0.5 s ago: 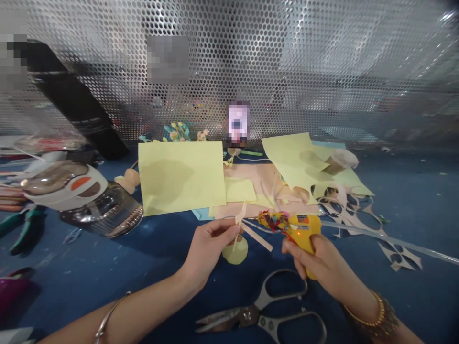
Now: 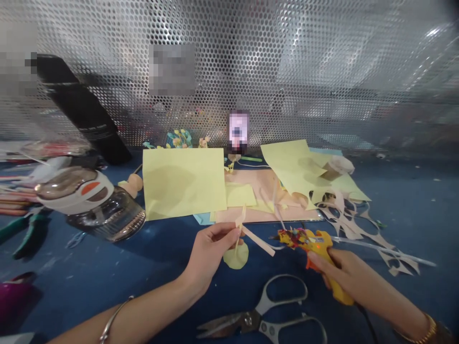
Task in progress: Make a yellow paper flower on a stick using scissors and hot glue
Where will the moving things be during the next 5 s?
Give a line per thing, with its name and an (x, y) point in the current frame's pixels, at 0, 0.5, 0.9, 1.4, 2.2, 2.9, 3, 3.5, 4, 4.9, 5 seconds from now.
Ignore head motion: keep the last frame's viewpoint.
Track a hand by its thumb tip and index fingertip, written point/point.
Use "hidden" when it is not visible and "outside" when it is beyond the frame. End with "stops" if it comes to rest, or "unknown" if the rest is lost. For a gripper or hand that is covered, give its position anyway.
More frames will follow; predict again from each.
yellow hot glue gun: (316, 247) (320, 258) stops
yellow stick with peach paper strip: (240, 226) (244, 229) (246, 232) (246, 231) (245, 230) (246, 232) (247, 232) (249, 234) stops
left hand: (242, 230)/(242, 230) (244, 236)/(245, 235) (248, 241)/(251, 239) (248, 240)/(250, 238) (247, 238)/(247, 239) (248, 242)/(247, 240) (248, 242)/(247, 240) (250, 245)/(249, 240) (250, 246)/(250, 241) stops
right hand: (307, 254)/(323, 279) (299, 234)/(296, 239) (256, 237)/(253, 245) (252, 246)/(255, 250) (253, 246)/(254, 249) (256, 251)/(248, 248) (256, 253)/(247, 248) stops

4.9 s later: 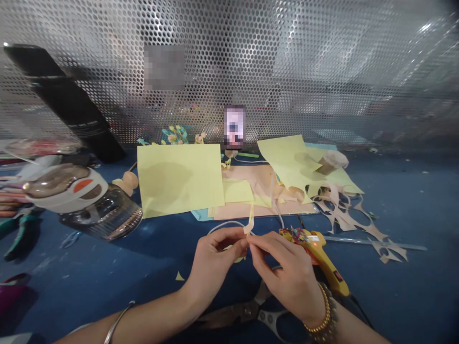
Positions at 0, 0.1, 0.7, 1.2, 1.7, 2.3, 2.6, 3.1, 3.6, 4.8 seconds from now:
left hand: (249, 241)/(248, 235) (250, 241)/(249, 235) (251, 243)/(249, 235) (253, 243)/(251, 236) (253, 244)/(252, 238) (254, 244)/(252, 238) (251, 242)/(247, 233) (245, 238)/(238, 224) (235, 231)/(233, 228) (242, 236)/(244, 233)
right hand: (256, 247)/(245, 242) (256, 248)/(245, 242) (258, 250)/(247, 245) (254, 237)/(251, 241) (254, 238)/(252, 246) (253, 238)/(251, 246) (254, 235)/(248, 238) (244, 252)/(245, 248) (253, 237)/(255, 236) (251, 243)/(252, 241)

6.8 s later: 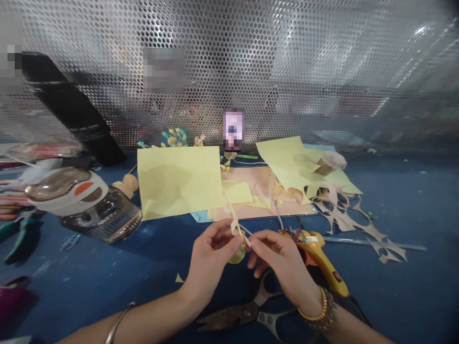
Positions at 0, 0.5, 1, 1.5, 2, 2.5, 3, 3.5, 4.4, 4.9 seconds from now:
left hand: (242, 236)/(235, 223) (243, 236)/(236, 223) (245, 238)/(238, 223) (247, 238)/(249, 239) (246, 236)/(245, 239) (247, 237)/(246, 239) (246, 237)/(247, 241) stops

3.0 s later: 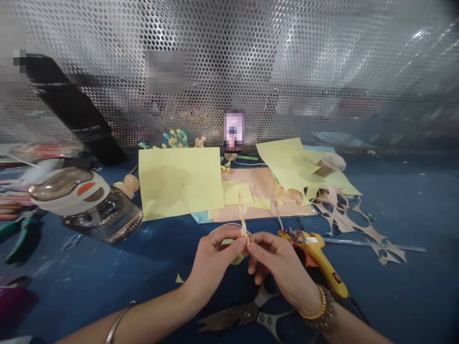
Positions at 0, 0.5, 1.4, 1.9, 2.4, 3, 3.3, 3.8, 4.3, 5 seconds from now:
right hand: (246, 245)/(244, 249) (245, 244)/(243, 249) (247, 241)/(244, 248) (245, 243)/(243, 253) (245, 243)/(243, 250) (245, 243)/(246, 247) (245, 243)/(247, 247) (247, 242)/(247, 243) (248, 242)/(249, 245) (325, 265)/(334, 272)

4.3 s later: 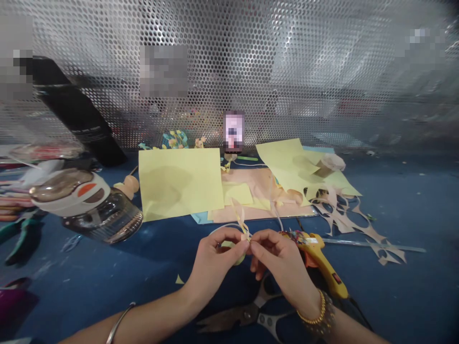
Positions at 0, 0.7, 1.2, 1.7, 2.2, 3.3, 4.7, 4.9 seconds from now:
yellow hot glue gun: (313, 247) (313, 247) (314, 249) (332, 229) (336, 207) (295, 238) stops
yellow stick with peach paper strip: (244, 230) (237, 227) (234, 225) (232, 222) (233, 223) (237, 227) stops
left hand: (248, 240)/(246, 245) (242, 233)/(242, 238) (240, 228)/(240, 234) (238, 226)/(238, 231) (238, 227)/(238, 231) (241, 232)/(240, 235) stops
right hand: (248, 242)/(249, 246) (325, 265)/(334, 273) (319, 268)/(333, 280) (338, 231)/(333, 245) (327, 227)/(322, 228) (279, 254)/(292, 274) (280, 252)/(305, 285) (280, 252)/(303, 282)

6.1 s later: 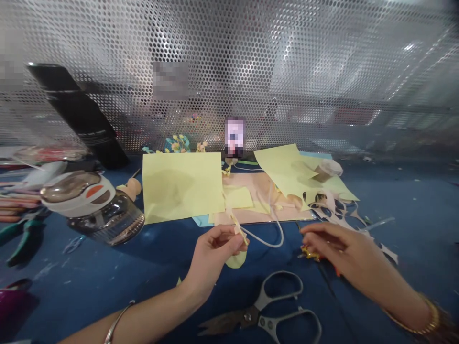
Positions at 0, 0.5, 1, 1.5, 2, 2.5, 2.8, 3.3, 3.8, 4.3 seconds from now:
yellow stick with peach paper strip: (238, 229) (243, 233) (244, 233) (245, 233) (246, 234) (249, 233) stops
left hand: (244, 236)/(241, 236) (248, 243)/(248, 243) (249, 243)/(248, 245) (249, 244)/(249, 246) (250, 244)/(249, 242) (250, 245)/(250, 240) (250, 247)/(250, 241) (252, 247)/(251, 243) (252, 248)/(249, 247) (252, 248)/(249, 248)
right hand: (306, 239)/(302, 237) (250, 238)/(247, 243) (250, 242)/(248, 247) (250, 247)/(248, 248) (250, 246)/(248, 245) (252, 245)/(249, 245) (251, 245)/(250, 246) stops

